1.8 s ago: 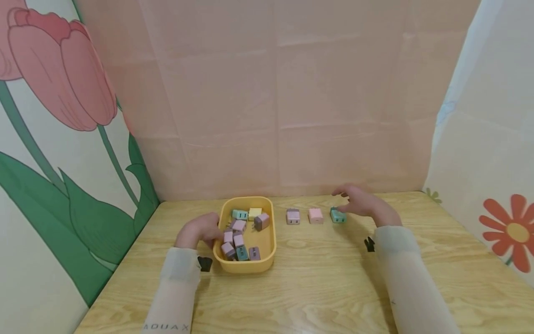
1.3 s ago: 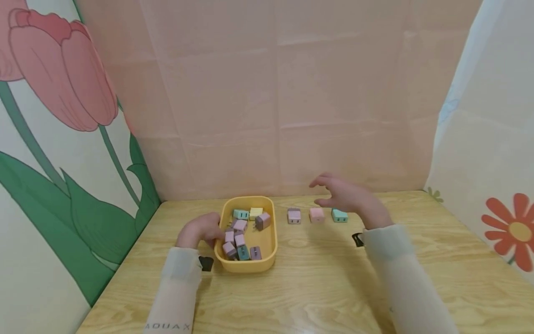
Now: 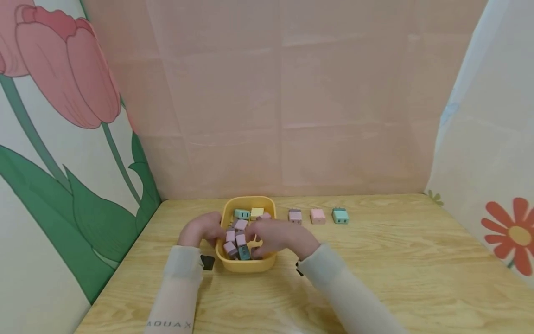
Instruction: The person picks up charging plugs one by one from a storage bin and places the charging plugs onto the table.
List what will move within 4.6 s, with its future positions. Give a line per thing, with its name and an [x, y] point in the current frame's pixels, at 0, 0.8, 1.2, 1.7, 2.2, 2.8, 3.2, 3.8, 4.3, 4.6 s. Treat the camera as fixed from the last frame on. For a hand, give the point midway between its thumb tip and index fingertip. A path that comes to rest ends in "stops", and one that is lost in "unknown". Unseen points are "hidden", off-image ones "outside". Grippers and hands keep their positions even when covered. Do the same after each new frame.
purple charging plug: [257, 249] [259, 246] [259, 244] [259, 243] [258, 246] [257, 246] [257, 242] [262, 230] [270, 219] [277, 212]
right hand: [264, 250] [268, 246] [269, 245] [269, 247] [265, 247] [266, 249] [267, 245] [274, 234] [282, 223] [289, 217]

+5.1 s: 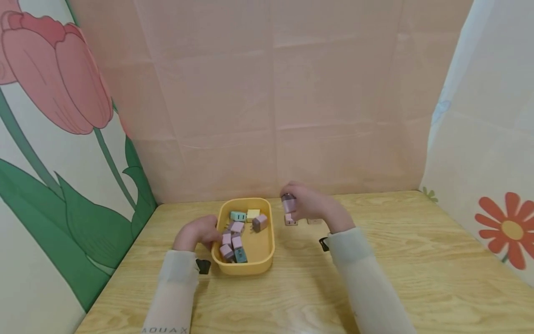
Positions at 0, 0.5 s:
purple charging plug: [289, 203] [307, 197]
right hand: [298, 207] [317, 201]

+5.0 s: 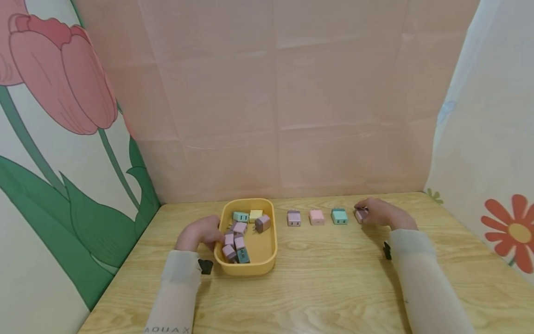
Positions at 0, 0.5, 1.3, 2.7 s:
right hand: [372, 214] [371, 214] [371, 214] [362, 197]

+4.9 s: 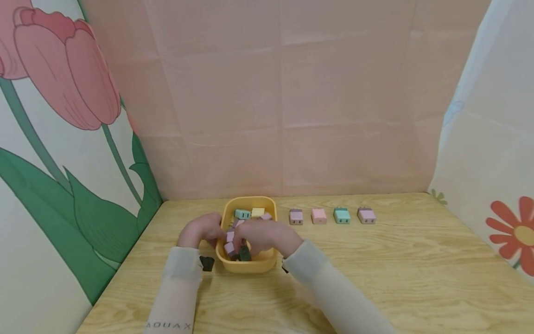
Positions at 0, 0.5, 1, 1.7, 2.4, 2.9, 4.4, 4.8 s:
teal charging plug: [244, 253] [245, 254] [249, 251] [251, 250] [252, 247] [253, 243] [270, 216] [286, 212]
right hand: [258, 254] [262, 254] [266, 252] [268, 249] [266, 249] [267, 246] [282, 220] [297, 214]

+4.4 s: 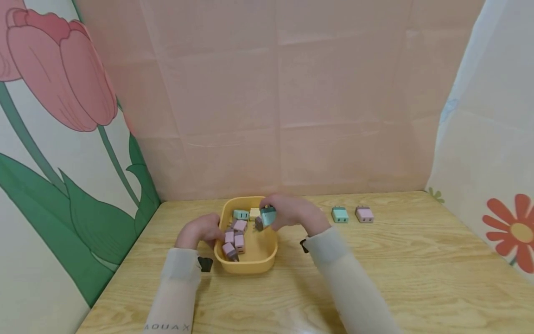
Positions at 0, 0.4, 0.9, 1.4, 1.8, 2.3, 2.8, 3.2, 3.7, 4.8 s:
teal charging plug: [268, 216] [284, 211] [293, 219] [295, 229] [293, 232] stops
right hand: [280, 220] [295, 214] [306, 221] [309, 229] [308, 232] [308, 235] [309, 235] [309, 235] [308, 234] [301, 213]

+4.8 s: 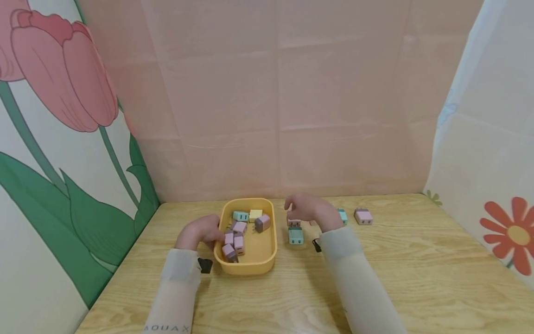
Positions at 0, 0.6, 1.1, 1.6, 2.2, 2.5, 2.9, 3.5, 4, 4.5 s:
right hand: [300, 214] [285, 214] [268, 220] [252, 231] [246, 241] [246, 242] [249, 242] [255, 243] stops

